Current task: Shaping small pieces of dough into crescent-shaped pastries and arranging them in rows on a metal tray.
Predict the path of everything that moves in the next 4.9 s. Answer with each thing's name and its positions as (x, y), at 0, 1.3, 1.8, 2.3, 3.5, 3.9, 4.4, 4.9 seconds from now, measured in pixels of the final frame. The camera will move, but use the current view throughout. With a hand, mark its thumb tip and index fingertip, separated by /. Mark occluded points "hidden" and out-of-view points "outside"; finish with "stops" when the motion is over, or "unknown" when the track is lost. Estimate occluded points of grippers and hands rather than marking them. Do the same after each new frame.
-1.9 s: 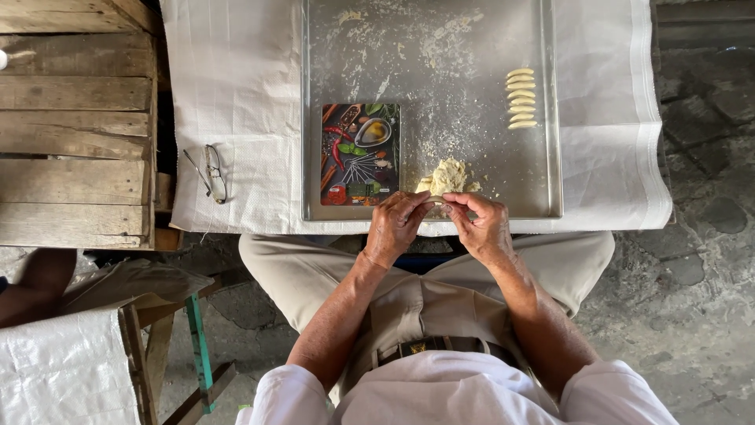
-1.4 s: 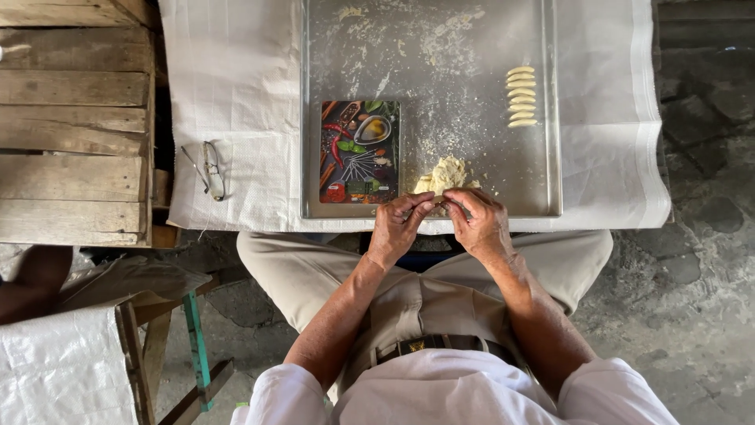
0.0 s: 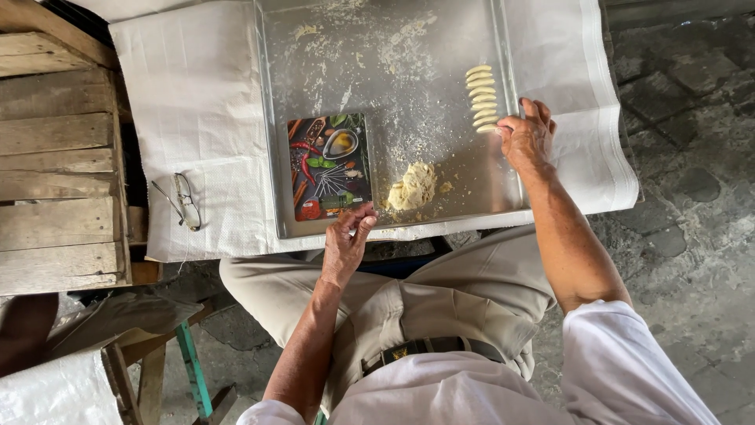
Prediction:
small lump of dough: hidden hidden hidden (422, 201) (325, 170) stops
left hand: (371, 216)/(372, 202) (423, 198)/(420, 171) (438, 209)/(435, 185) (430, 211)/(426, 194) (287, 166)/(282, 152) (274, 177)/(272, 156) (272, 178)/(271, 159) (284, 174)/(283, 158)
right hand: (500, 131)/(502, 127) (442, 191)/(438, 186) (439, 192)/(432, 189) (426, 198)/(427, 192) (451, 179)/(447, 178) stops

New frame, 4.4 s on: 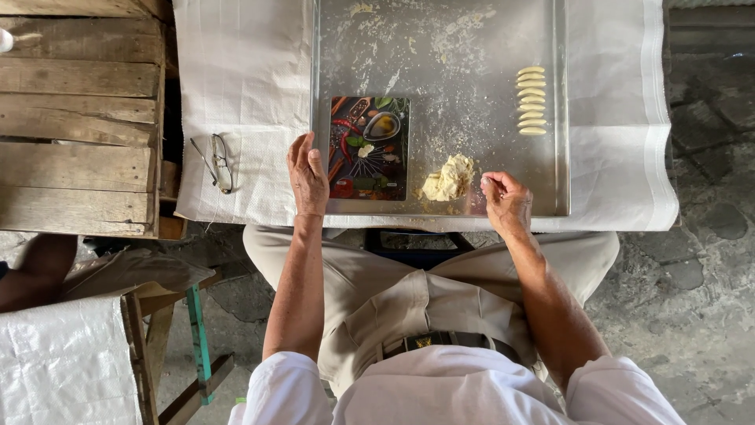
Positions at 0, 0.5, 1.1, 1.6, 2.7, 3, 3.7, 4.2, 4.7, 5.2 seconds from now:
small lump of dough: (366, 150) (366, 150) (361, 140) hidden (458, 175) (457, 178) (452, 175) (445, 179) (460, 177) (461, 176)
left hand: (313, 151)/(314, 133) (325, 149)/(324, 134) (369, 146)/(369, 143) (435, 179)/(443, 176) (457, 195)/(466, 174) (456, 193)/(457, 179) (453, 191)/(455, 175) (442, 189)/(445, 167) (460, 183)/(465, 174) (447, 178)/(455, 173)
right hand: (486, 179)/(484, 175) (484, 178)/(482, 173) (491, 177)/(487, 174) (440, 186)/(434, 177) (455, 184)/(456, 165) (452, 182)/(455, 172) (450, 182)/(440, 183) (442, 176)/(442, 184) (459, 175)/(456, 175) (456, 176)/(456, 175)

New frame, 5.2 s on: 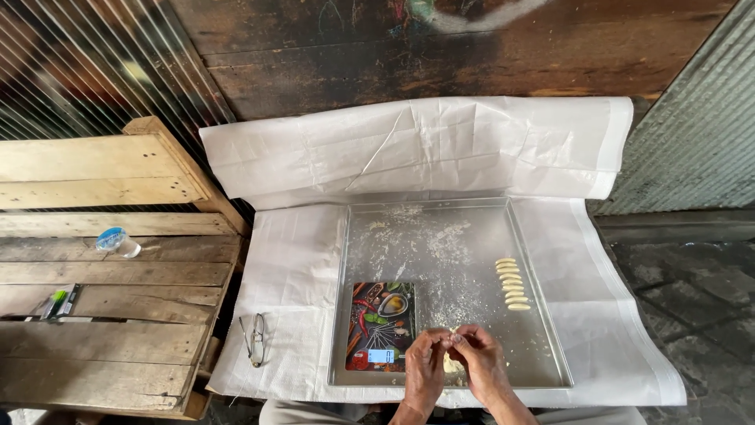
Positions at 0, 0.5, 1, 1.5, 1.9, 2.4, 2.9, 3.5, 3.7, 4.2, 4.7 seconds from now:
small lump of dough: (454, 338) (445, 337) (447, 331) (447, 308) (438, 310) (434, 314) (442, 318) (453, 309) (449, 307) (449, 315) (456, 326)
left hand: (443, 339)/(449, 334) (443, 342)/(445, 335) (445, 342)/(449, 332) (440, 309)/(442, 311) (439, 317)/(433, 292) (424, 306)/(430, 316) (434, 315)/(436, 322) (448, 312)/(452, 316) (446, 312)/(440, 310) (446, 317)/(447, 310) (455, 327)/(453, 314)
right hand: (453, 341)/(454, 340) (446, 348)/(448, 333) (450, 336)/(445, 336) (450, 314)/(445, 312) (445, 318)/(441, 312) (434, 315)/(438, 315) (445, 318)/(445, 315) (462, 313)/(460, 304) (456, 317)/(449, 314) (452, 322)/(444, 325) (458, 319)/(451, 323)

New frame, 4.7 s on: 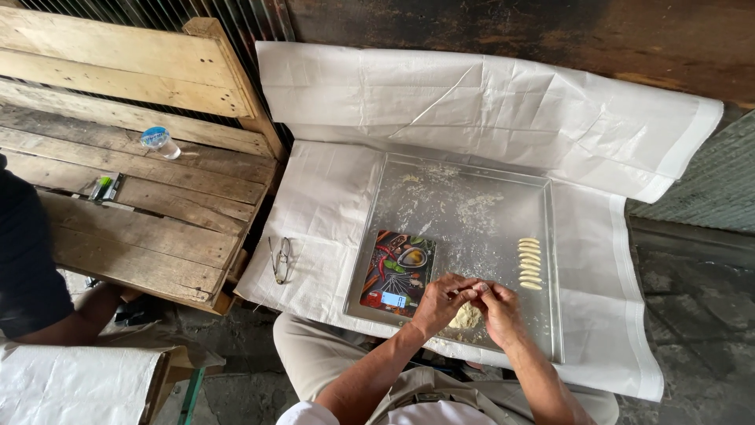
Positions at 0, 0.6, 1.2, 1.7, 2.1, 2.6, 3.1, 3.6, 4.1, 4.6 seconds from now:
small lump of dough: (478, 289) (468, 278) (473, 282) (469, 278) (470, 281) (470, 286) (469, 276) (466, 285) (457, 286) (469, 286)
left hand: (479, 291)/(480, 279) (469, 274)/(469, 283) (475, 286)/(468, 275) (472, 278)/(473, 279) (471, 287)/(471, 287) (468, 278)/(468, 285) (471, 276)/(461, 271) (462, 273)/(467, 285) (469, 282)/(467, 296) (472, 288)/(477, 289)
right hand: (480, 283)/(472, 286) (476, 274)/(470, 276) (475, 285)/(471, 283) (473, 283)/(465, 273) (475, 285)/(472, 280) (463, 286)/(473, 277) (473, 283)/(467, 273) (469, 285)/(462, 281) (466, 291)/(456, 277) (469, 289)/(471, 280)

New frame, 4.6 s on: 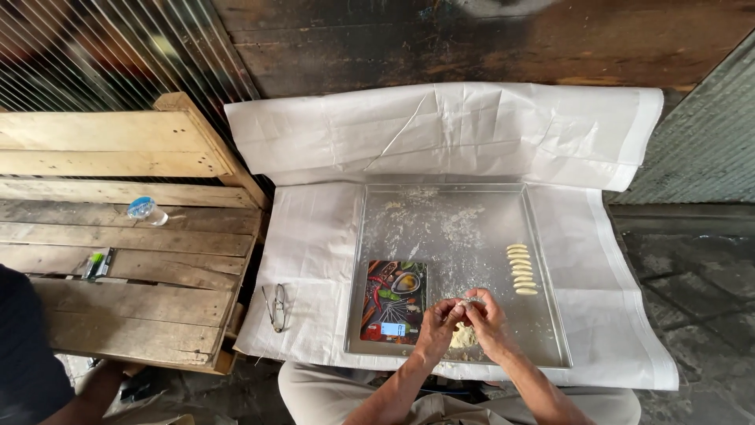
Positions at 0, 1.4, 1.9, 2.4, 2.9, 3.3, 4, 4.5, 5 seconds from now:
small lump of dough: (461, 305) (455, 290) (453, 294) (457, 303) (472, 312) (470, 303) (462, 306) (455, 296) (455, 278)
left hand: (463, 307)/(469, 306) (448, 291)/(453, 300) (453, 303)/(457, 292) (458, 300)/(461, 302) (473, 312)/(481, 315) (471, 308)/(474, 306) (458, 304)/(461, 309) (450, 292)/(454, 302) (456, 277)/(453, 275)
right hand: (463, 307)/(465, 298) (458, 296)/(464, 283) (455, 300)/(449, 295) (459, 306)/(456, 312) (472, 311)/(472, 309) (478, 299)/(467, 304) (464, 306)/(460, 301) (461, 296)/(454, 301) (457, 281)/(453, 278)

